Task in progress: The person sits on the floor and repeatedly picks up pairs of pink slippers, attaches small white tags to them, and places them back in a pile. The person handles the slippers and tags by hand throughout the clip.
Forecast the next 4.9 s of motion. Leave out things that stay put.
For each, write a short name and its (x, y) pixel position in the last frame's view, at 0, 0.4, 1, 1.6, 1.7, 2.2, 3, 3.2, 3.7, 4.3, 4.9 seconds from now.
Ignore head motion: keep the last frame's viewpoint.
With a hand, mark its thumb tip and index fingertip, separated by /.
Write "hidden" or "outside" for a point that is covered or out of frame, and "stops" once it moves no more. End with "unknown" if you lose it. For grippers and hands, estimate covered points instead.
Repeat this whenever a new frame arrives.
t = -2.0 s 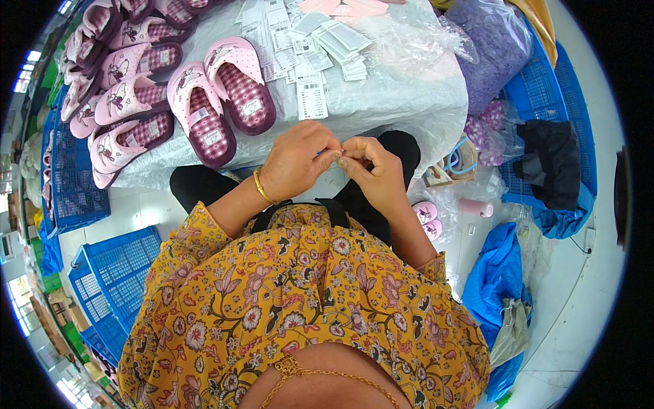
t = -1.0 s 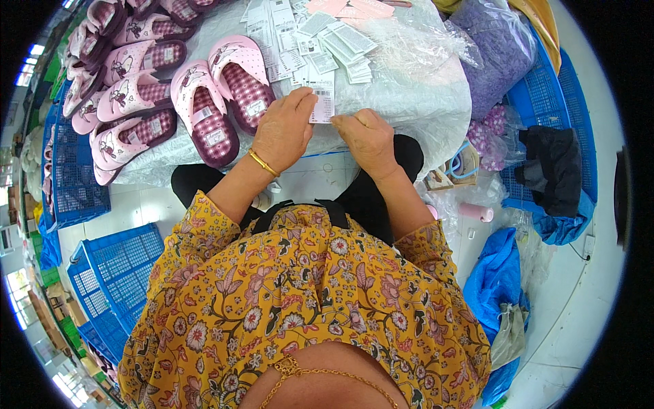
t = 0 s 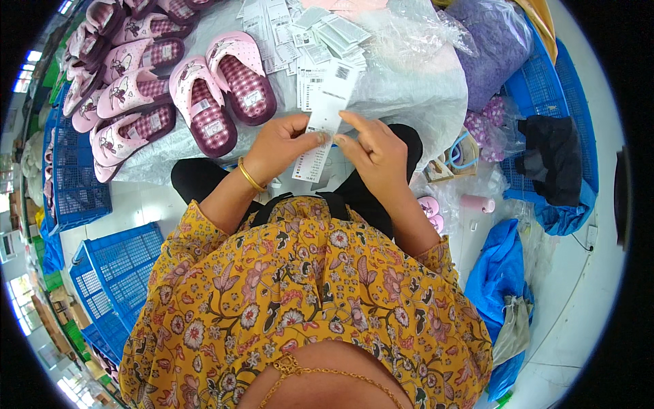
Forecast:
long white barcode tag: (325, 120) (325, 149) (318, 156) (314, 144) (316, 147) (323, 154) (321, 137) (325, 133) (332, 132) (329, 157) (325, 167)
thin clear tag string: hidden hidden hidden (360, 136) (363, 137) (358, 131) (348, 125) (340, 132) (338, 136) (333, 157) (333, 156)
left hand: (323, 138)/(326, 134) (326, 163)/(322, 154) (317, 135)/(323, 140) (319, 129)/(319, 130) (321, 130)/(322, 131) (325, 135)/(328, 138) (317, 124)/(319, 118) (320, 128)/(320, 121) (323, 137)/(325, 128) (327, 150)/(327, 154) (328, 147)/(320, 147)
right hand: (338, 142)/(344, 117) (333, 158)/(334, 140) (342, 145)/(342, 142) (356, 137)/(353, 127) (362, 136)/(352, 129) (363, 125)/(355, 108) (351, 127)/(350, 116) (339, 133)/(345, 121) (341, 140)/(343, 128) (333, 159)/(338, 155) (340, 164)/(345, 154)

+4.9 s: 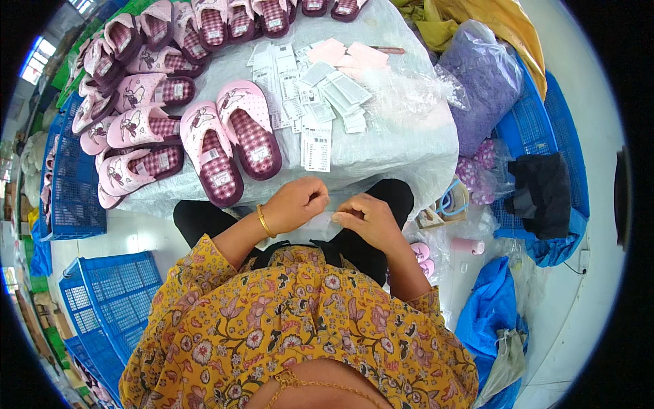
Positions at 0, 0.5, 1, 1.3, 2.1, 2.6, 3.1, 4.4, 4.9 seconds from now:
long white barcode tag: (323, 221) (332, 200) (349, 198) (349, 200) (339, 197) (333, 199) (325, 206) (328, 199) (323, 195)
small grey-white tag: hidden (324, 72) (332, 77) (328, 78) (335, 119) (325, 144) hidden (347, 192) (343, 192)
small white QR code tag: hidden hidden hidden hidden hidden hidden hidden (305, 95) (325, 134)
thin clear tag string: (331, 210) (346, 180) (353, 183) (350, 185) (332, 139) (332, 145) (325, 168) (340, 178) (333, 148)
left hand: (327, 202)/(320, 201) (330, 118)/(327, 106) (333, 81)/(318, 77) (318, 72)/(307, 80) (323, 131)/(316, 129) (322, 144)/(325, 144) (315, 168)/(312, 170) (301, 101)/(293, 90) (316, 135)/(312, 128)
right hand: (337, 217)/(342, 208) (345, 180)/(344, 176) (354, 184)/(353, 181) (352, 186)/(350, 183) (333, 139)/(343, 113) (333, 147)/(340, 135) (332, 179)/(341, 164) (341, 178)/(340, 174) (334, 147)/(343, 129)

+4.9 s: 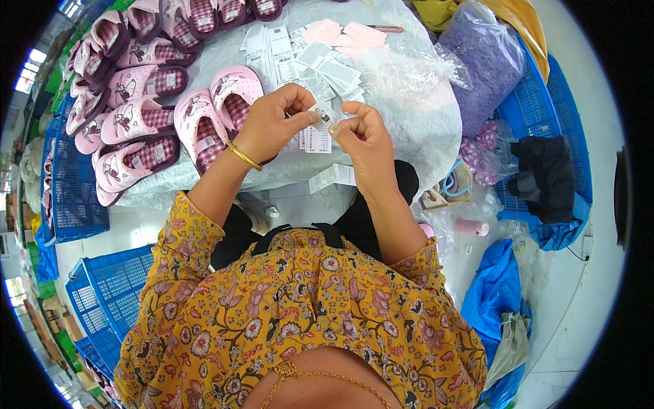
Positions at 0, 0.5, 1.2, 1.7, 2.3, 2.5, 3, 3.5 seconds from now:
pair of pink slippers with plaid insoles: (220, 118) (220, 118) (220, 118) (220, 118) (225, 127) (230, 127) stops
long white barcode tag: (324, 179) (318, 178) (316, 180) (287, 189) (253, 181) (261, 183) (264, 182) (267, 180)
small white QR code tag: (323, 116) (325, 124) (323, 146) (303, 189) (276, 186) (281, 190) (281, 186) (284, 186)
thin clear tag string: (332, 130) (331, 132) (327, 149) (307, 162) (247, 124) (251, 129) (250, 132) (249, 123)
left hand: (314, 117)/(309, 110) (318, 129)/(311, 121) (317, 147)/(315, 142) (295, 166)/(293, 165) (234, 113)/(234, 108) (235, 114)/(235, 111) (234, 119)/(242, 114) (236, 118)/(241, 114)
right hand: (333, 129)/(342, 110) (332, 132)/(335, 116) (328, 149)/(329, 140) (313, 175)/(318, 160) (246, 127)/(249, 120) (249, 129)/(254, 114) (252, 135)/(258, 116) (249, 130)/(257, 117)

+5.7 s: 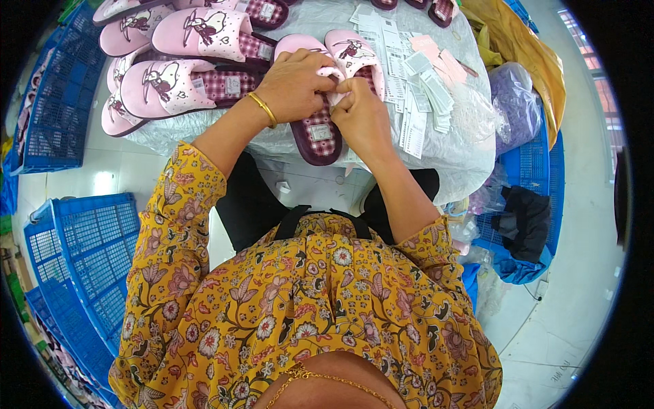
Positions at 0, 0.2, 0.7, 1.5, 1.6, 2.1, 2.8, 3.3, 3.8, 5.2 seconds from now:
small grey-white tag: hidden hidden hidden hidden hidden hidden (368, 80) (358, 83) (355, 87) (356, 81)
pink card tag: hidden hidden hidden hidden hidden hidden (385, 138) (365, 129) (366, 136) (372, 134)
thin clear tag string: hidden hidden hidden hidden hidden hidden hidden (355, 101) (353, 101) (367, 109)
left hand: (315, 93)/(329, 87) (315, 94)/(329, 88) (316, 94)/(330, 88) (319, 88)/(325, 82) (319, 86)/(326, 81) (318, 76)/(328, 68) (325, 85)/(329, 79) (341, 91)/(339, 87) (339, 97)/(338, 93) (363, 111)/(363, 105)
right hand: (341, 106)/(344, 92) (340, 104)/(345, 90) (341, 104)/(348, 92) (331, 106)/(340, 92) (331, 106)/(340, 92) (354, 180)/(363, 155) (399, 136)/(404, 118) (374, 120)/(377, 105) (370, 112)/(375, 112) (375, 109)/(372, 110)

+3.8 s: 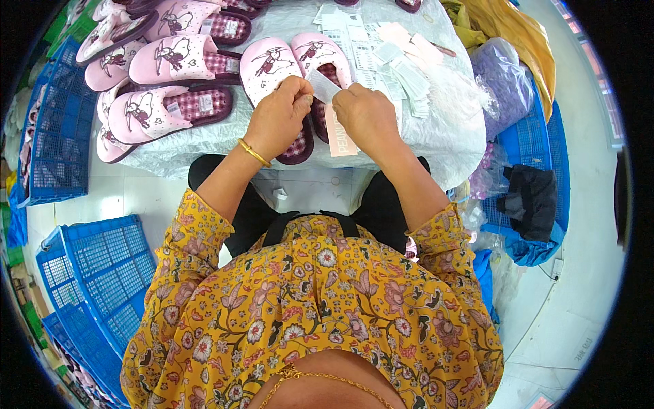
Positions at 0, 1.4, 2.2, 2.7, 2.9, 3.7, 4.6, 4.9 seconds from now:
pair of pink slippers with plaid insoles: (297, 93) (297, 93) (297, 93) (297, 93) (297, 93) (299, 91) outside hidden
pink card tag: (341, 133) (345, 130) (346, 132) (347, 134) (352, 137) hidden outside hidden
thin clear tag string: (322, 100) (336, 106) (336, 109) (336, 112) (333, 118) hidden hidden hidden
left hand: (306, 98)/(305, 95) (332, 108)/(331, 103) (332, 110)/(330, 103) (330, 112)/(329, 107) (327, 116)/(330, 112) (274, 96)/(255, 77) (291, 125)/(287, 104) (296, 126)/(294, 109)
right hand: (342, 109)/(347, 108) (344, 104)/(342, 106) (342, 109)/(341, 108) (340, 115)/(338, 111) (338, 120)/(338, 116) (305, 98)/(312, 60) outside outside

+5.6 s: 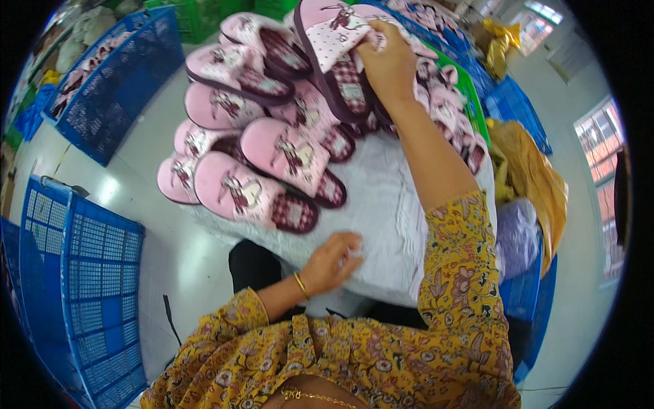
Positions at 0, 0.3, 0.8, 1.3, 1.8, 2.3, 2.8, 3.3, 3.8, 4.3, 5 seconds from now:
pair of pink slippers with plaid insoles: (358, 61) (400, 204) (381, 237) stops
pink card tag: hidden (456, 206) (456, 206) (445, 193) (444, 188) (468, 192) (470, 263) (471, 258) (474, 260) (465, 269) (475, 288)
thin clear tag string: hidden hidden hidden hidden hidden hidden hidden hidden (453, 270) (439, 298) (448, 334)
left hand: (358, 260)/(359, 239) (356, 251)/(350, 225) (339, 241)/(337, 220) (334, 243)/(333, 221) (331, 244)/(330, 221) (399, 253)/(411, 229) (465, 260)/(456, 251) (476, 247)/(472, 248) (479, 252)/(476, 252) (469, 260)/(467, 259) (474, 274)/(472, 273)
right hand: (364, 40)/(372, 24) (410, 200)/(424, 183) (408, 233)/(418, 220) (441, 200)/(455, 187) (455, 187)/(453, 188) (475, 196)/(477, 196) (483, 270)/(484, 263) (446, 270)/(448, 269) (449, 278)/(451, 277) (434, 304)/(441, 301) (463, 314)/(467, 306)

